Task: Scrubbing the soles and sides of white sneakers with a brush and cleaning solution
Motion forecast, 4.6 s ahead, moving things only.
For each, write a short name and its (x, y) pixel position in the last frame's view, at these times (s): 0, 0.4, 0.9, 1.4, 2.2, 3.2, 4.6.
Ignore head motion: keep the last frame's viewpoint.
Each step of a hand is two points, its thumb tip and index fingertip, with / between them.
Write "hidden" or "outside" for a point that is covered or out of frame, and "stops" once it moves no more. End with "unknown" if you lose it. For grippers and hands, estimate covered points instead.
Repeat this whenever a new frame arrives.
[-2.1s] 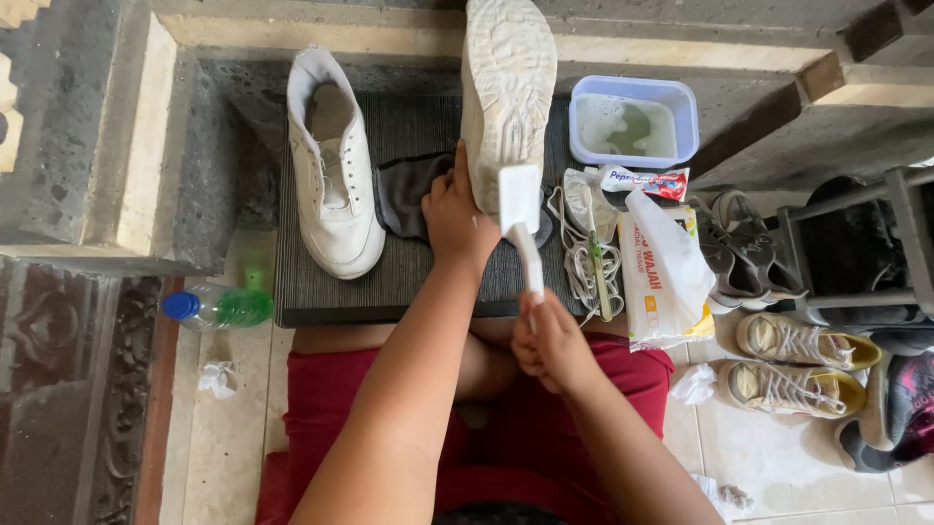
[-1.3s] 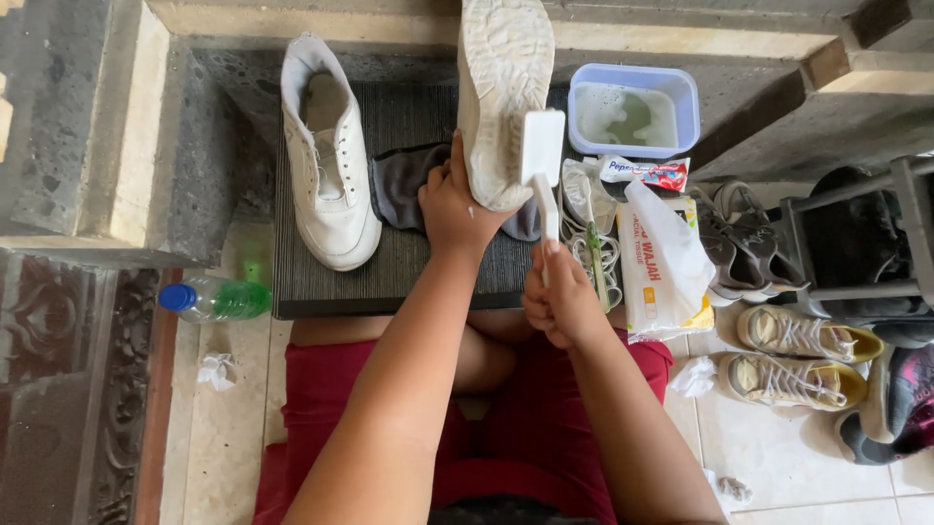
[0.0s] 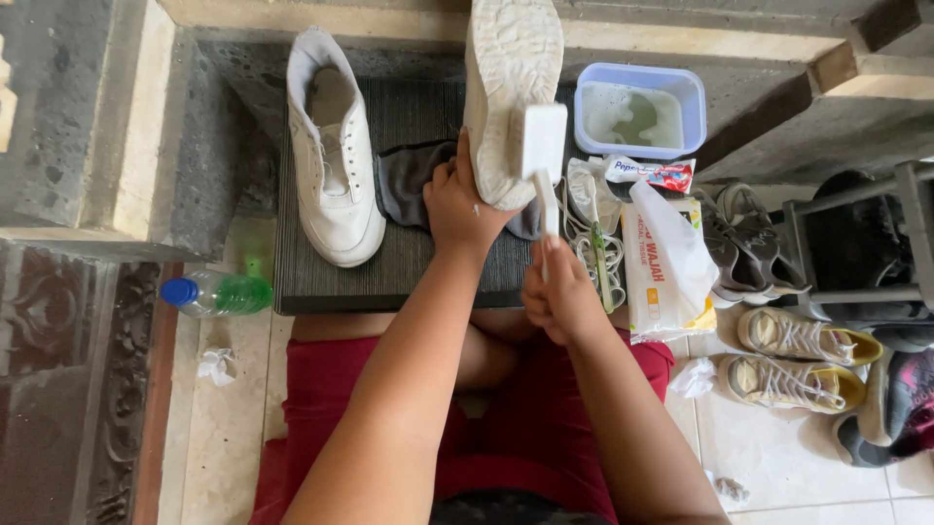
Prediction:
white scrub brush: (543, 175) (528, 220) (523, 143) (551, 176) (550, 161) (514, 135) (508, 147)
left hand: (527, 192)/(463, 130) (512, 188)/(460, 131) (511, 194)/(460, 132) (523, 191)/(461, 128) (526, 189)/(461, 130) (500, 200)/(459, 133) (522, 204)/(461, 133)
right hand: (553, 236)/(531, 260) (535, 281)/(523, 305) (525, 203)/(508, 232) (552, 238)/(532, 261) (560, 221)/(536, 244) (527, 194)/(509, 221) (517, 206)/(498, 235)

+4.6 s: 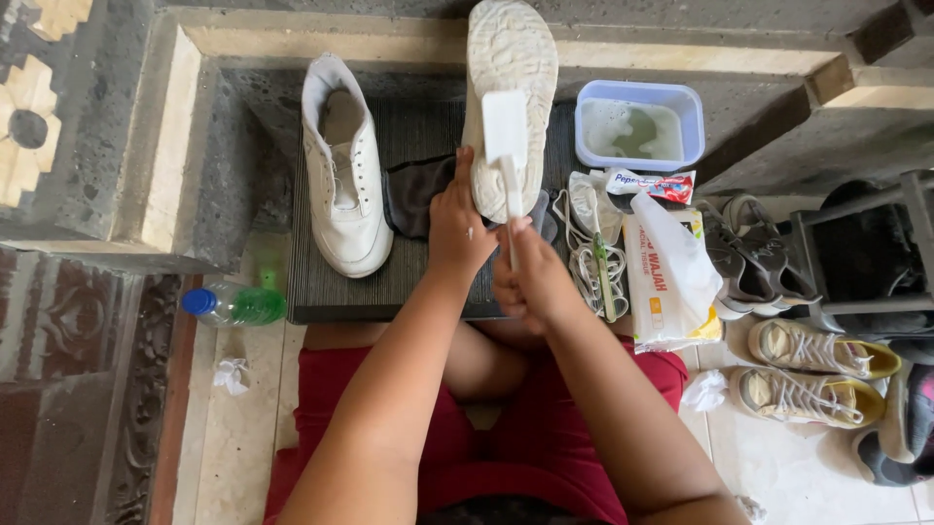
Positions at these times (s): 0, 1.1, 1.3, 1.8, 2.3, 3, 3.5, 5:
white scrub brush: (508, 162) (546, 216) (552, 155) (525, 237) (526, 159) (515, 164) (538, 209) (559, 183)
right hand: (517, 218)/(500, 246) (569, 267)/(547, 292) (572, 209)/(550, 237) (548, 290)/(527, 315) (545, 216)/(525, 242) (524, 219)/(506, 247) (553, 261)/(532, 286) (578, 234)/(558, 262)

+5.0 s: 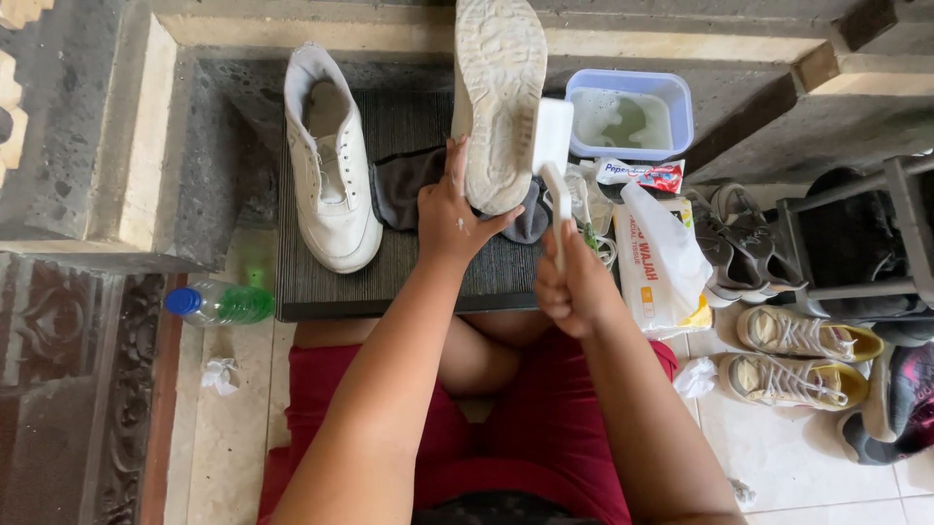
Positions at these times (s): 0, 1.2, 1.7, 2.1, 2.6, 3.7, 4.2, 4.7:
white scrub brush: (550, 171) (517, 213) (497, 177) (541, 138) (514, 203) (512, 81) (529, 132) (505, 132)
left hand: (525, 207)/(462, 134) (514, 218)/(455, 141) (526, 211)/(456, 132) (516, 207)/(462, 133) (517, 212)/(462, 137) (503, 214)/(459, 142) (515, 217)/(460, 144) (504, 217)/(460, 141)
right hand: (571, 222)/(551, 251) (532, 270)/(523, 301) (509, 237)/(496, 268) (553, 194)/(534, 226) (537, 262)/(525, 290) (522, 137)/(504, 177) (550, 189)/(534, 226) (529, 185)/(512, 221)

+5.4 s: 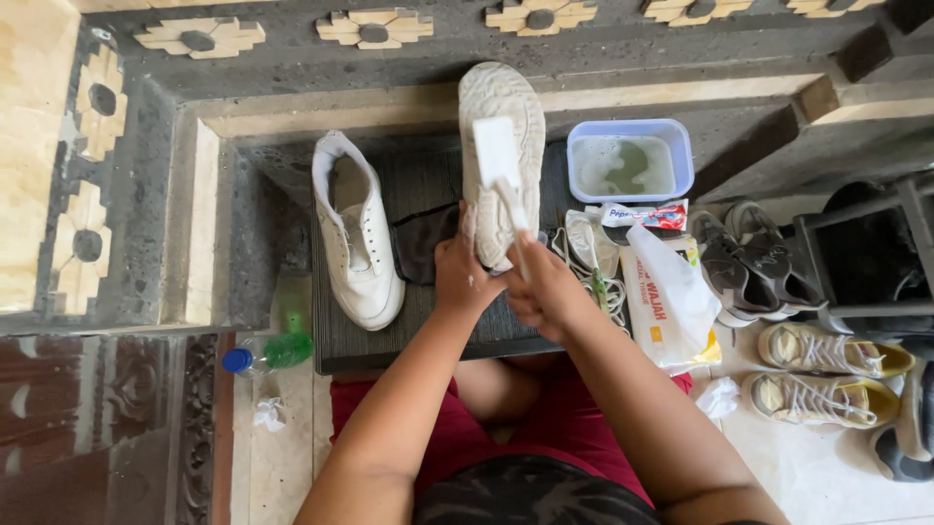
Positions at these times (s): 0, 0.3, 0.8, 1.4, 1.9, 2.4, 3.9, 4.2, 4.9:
white scrub brush: (505, 182) (534, 138) (507, 195) (468, 130) (538, 119) (517, 189) (527, 93) (503, 130) (522, 193)
right hand: (521, 227)/(524, 270) (556, 184)/(541, 217) (530, 245)/(514, 273) (486, 183)/(474, 211) (547, 163)/(541, 199) (543, 234)/(532, 268) (569, 117)/(557, 142) (542, 160)/(527, 188) (551, 244)/(528, 253)

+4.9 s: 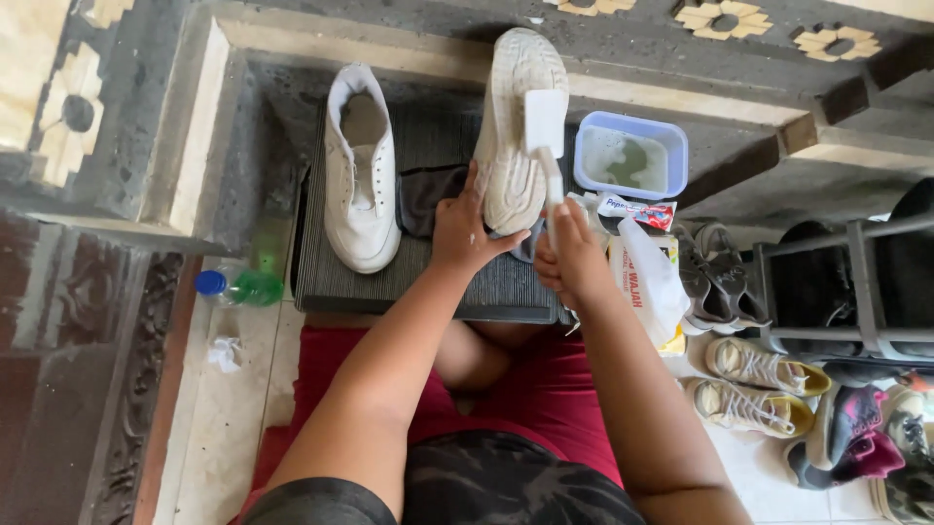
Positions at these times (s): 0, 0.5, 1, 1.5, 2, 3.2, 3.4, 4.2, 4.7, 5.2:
white scrub brush: (546, 153) (542, 244) (510, 210) (539, 177) (537, 226) (534, 247) (512, 232) (496, 247) (507, 216) (538, 230)
left hand: (526, 235)/(476, 160) (521, 237)/(482, 166) (521, 235)/(478, 166) (516, 227)/(481, 157) (523, 225)/(487, 159) (512, 227)/(474, 166) (505, 224)/(475, 169) (510, 216)/(494, 174) (518, 228)/(489, 169) (530, 227)/(490, 160)
right hand: (565, 207)/(540, 214) (554, 297)/(532, 303) (521, 264)/(499, 285) (544, 225)/(511, 247) (544, 280)/(520, 297) (540, 300)/(517, 321) (516, 286)/(494, 309) (505, 297)/(486, 322) (518, 271)/(491, 285) (546, 281)/(527, 305)

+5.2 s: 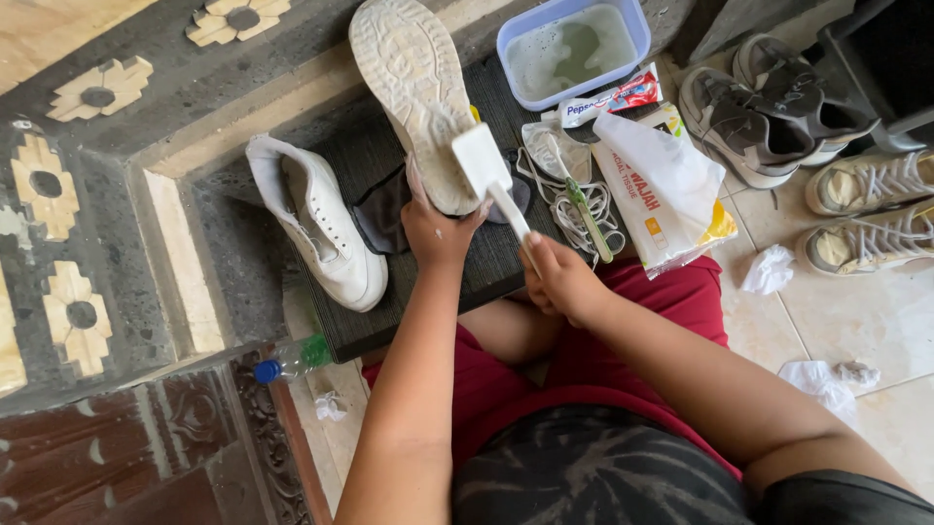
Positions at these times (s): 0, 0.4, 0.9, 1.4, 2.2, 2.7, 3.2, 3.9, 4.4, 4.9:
white scrub brush: (496, 190) (450, 192) (471, 129) (445, 206) (429, 170) (502, 162) (478, 142) (452, 97) (494, 187) (508, 195)
left hand: (488, 189)/(406, 152) (489, 190)/(404, 155) (488, 196)/(405, 157) (480, 200)/(431, 174) (480, 193)/(396, 157) (479, 198)/(400, 162) (467, 175)/(441, 158) (460, 189)/(440, 158) (465, 186)/(437, 159) (469, 184)/(437, 159)
right hand: (530, 235)/(524, 268) (481, 238)/(479, 272) (501, 173)/(496, 215) (488, 248)/(477, 273) (468, 210)/(470, 247) (542, 203)/(528, 239) (515, 191)/(507, 230) (483, 152)/(477, 191) (516, 245)/(514, 275) (529, 250)/(520, 278)

